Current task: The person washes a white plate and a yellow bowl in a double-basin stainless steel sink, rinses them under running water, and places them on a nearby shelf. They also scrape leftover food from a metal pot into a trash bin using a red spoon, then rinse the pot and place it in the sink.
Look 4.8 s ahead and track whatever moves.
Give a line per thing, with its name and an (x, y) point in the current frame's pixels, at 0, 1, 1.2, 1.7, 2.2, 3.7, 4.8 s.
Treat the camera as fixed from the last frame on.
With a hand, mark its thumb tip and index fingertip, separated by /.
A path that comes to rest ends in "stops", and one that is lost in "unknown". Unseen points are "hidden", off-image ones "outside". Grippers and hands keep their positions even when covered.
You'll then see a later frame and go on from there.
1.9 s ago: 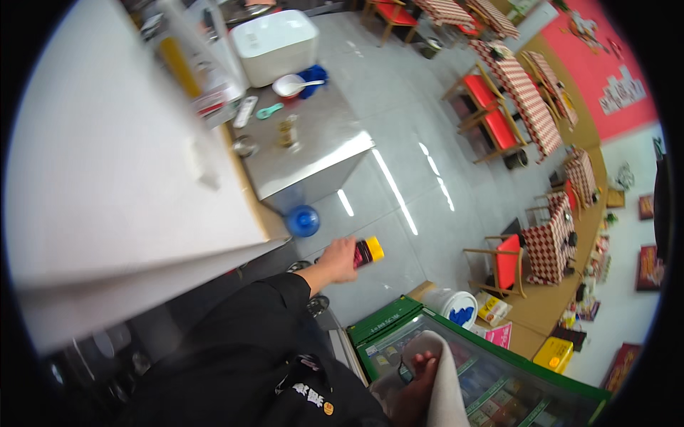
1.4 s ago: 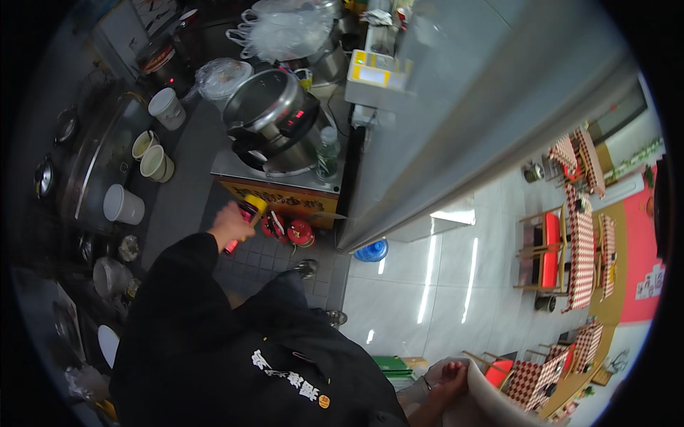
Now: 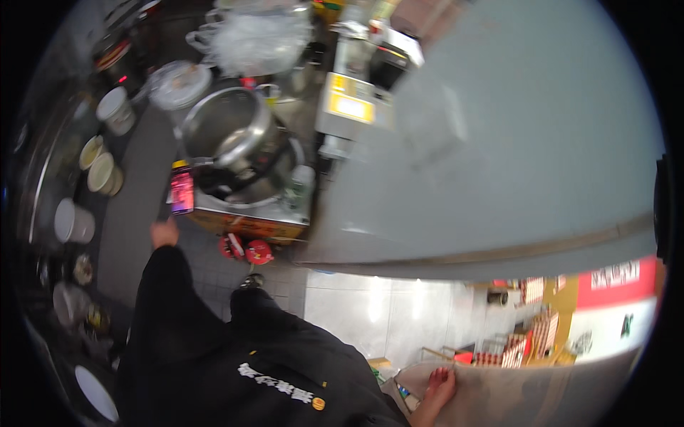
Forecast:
navy cat-print curtain with white backing: (492, 395) (320, 410) stops
left hand: (174, 223)/(170, 226) (350, 282)/(349, 278) (408, 272)/(407, 270) (468, 279)/(466, 276) (518, 288)/(517, 289) (548, 288)/(547, 288) (559, 255)/(557, 255)
right hand: (453, 371)/(448, 371) (476, 406)/(476, 407) (473, 362)/(471, 362) (518, 327)/(515, 326) (524, 349)/(522, 350) (554, 315)/(553, 315) (561, 279)/(559, 279)

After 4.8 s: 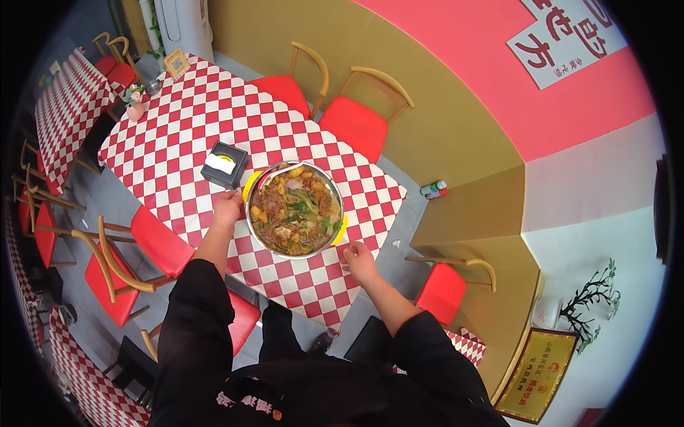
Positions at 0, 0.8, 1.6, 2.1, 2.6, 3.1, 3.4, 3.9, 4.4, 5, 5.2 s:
round metal pot: (294, 209) (267, 287) outside outside outside hidden hidden hidden hidden hidden hidden
yellow bowl with handles: (294, 211) (264, 282) outside outside outside hidden hidden hidden hidden hidden hidden
red spoon: (273, 173) (212, 260) outside outside outside hidden hidden hidden hidden hidden hidden
left hand: (238, 192)/(240, 192) (196, 301)/(201, 290) outside outside outside unknown
right hand: (345, 250)/(346, 245) (325, 273)/(317, 263) outside outside outside unknown

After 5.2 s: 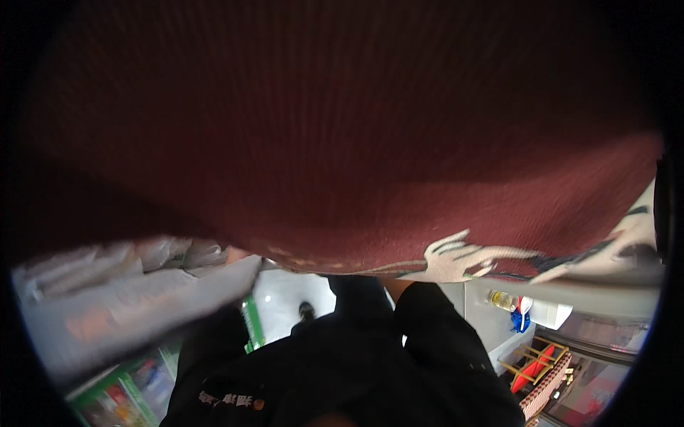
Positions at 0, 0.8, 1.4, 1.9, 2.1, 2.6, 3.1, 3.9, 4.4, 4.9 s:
round metal pot: (310, 233) (288, 61) outside outside outside outside outside outside outside outside
red spoon: hidden hidden outside outside outside outside (165, 2) (166, 2) (166, 2) outside
navy cat-print curtain with white backing: (134, 315) (137, 59) outside hidden hidden hidden hidden hidden hidden hidden
maroon cartoon-print curtain: (353, 149) outside outside hidden hidden hidden hidden hidden hidden hidden
left hand: (247, 231)/(254, 224) (225, 57)/(232, 55) outside outside outside (168, 8)/(171, 10) (164, 11)/(165, 15) (162, 11)/(163, 15) (160, 8)/(161, 11) outside
right hand: (346, 226)/(342, 219) (310, 15)/(304, 15) outside outside outside outside outside outside outside outside

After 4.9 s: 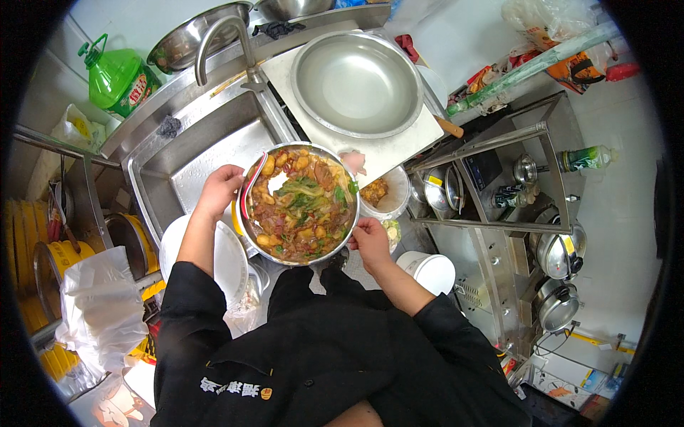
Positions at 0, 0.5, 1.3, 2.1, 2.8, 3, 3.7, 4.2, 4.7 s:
round metal pot: (298, 203) (359, 218) (451, 240) (404, 231) (379, 218) (378, 209) (376, 196) stops
red spoon: (250, 185) (303, 218) (413, 255) (428, 266) (410, 243) (407, 231) (391, 217) (391, 200) (376, 213)
left hand: (242, 178)/(245, 176) (290, 217)/(309, 204) (414, 274)/(418, 254) (378, 264)/(379, 242) (360, 238)/(360, 228) (362, 227)/(361, 218) (363, 213)/(361, 205) (362, 216)/(361, 208) (368, 215)/(366, 209)
right hand: (353, 227)/(354, 224) (425, 215)/(423, 212) (421, 258)/(426, 250) (435, 274)/(436, 269) (416, 257)/(416, 255) (414, 243)/(414, 241) (402, 223)/(402, 221) (401, 202)/(401, 201) (389, 218)/(389, 216)

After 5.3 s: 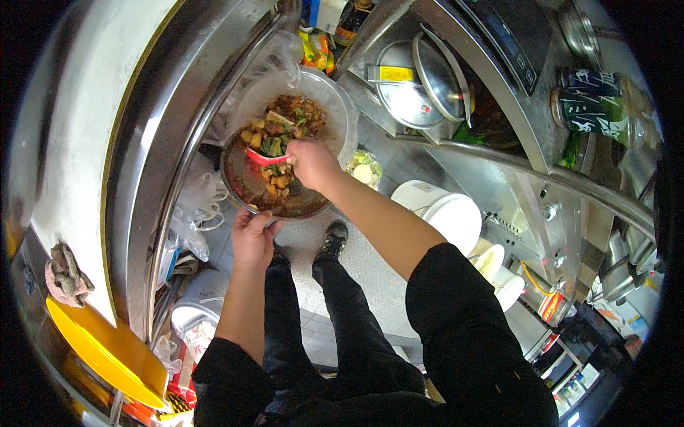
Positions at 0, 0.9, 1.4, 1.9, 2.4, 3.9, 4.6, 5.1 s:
red spoon: (266, 159) (290, 132) (294, 132) (286, 150) (273, 206) (314, 160) (296, 174) (308, 134)
left hand: (266, 213)/(264, 199) (253, 208)/(251, 196) (252, 215)/(250, 202) (251, 215)/(248, 202) (256, 221)/(252, 203) (248, 227)/(244, 212) (248, 228)/(247, 214) (253, 231)/(250, 216)
right hand: (292, 160)/(293, 157) (311, 143)/(312, 140) (311, 136)/(313, 134) (313, 159)/(314, 155) (307, 207)/(305, 202) (342, 169)/(340, 164) (334, 176)/(326, 171) (326, 146)/(325, 143)

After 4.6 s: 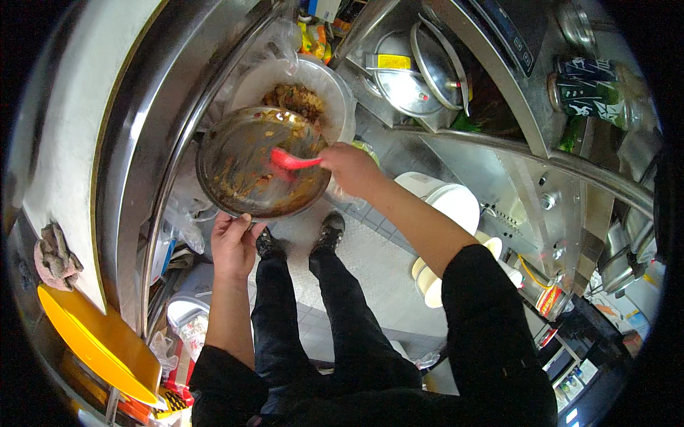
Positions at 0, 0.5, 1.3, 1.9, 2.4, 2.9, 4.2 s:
red spoon: (293, 161) (306, 121) (264, 138) (260, 129) (298, 122) (280, 137) (309, 147)
left hand: (244, 215)/(243, 201) (249, 217)/(246, 202) (257, 215)/(253, 198) (258, 221)/(255, 205) (253, 220)/(249, 206) (251, 218)/(247, 203) (245, 209)/(240, 197)
right hand: (332, 163)/(323, 158) (323, 133)/(322, 130) (288, 154)/(286, 152) (291, 139)/(289, 134) (319, 139)/(318, 133) (317, 142)/(316, 138) (340, 148)/(337, 145)

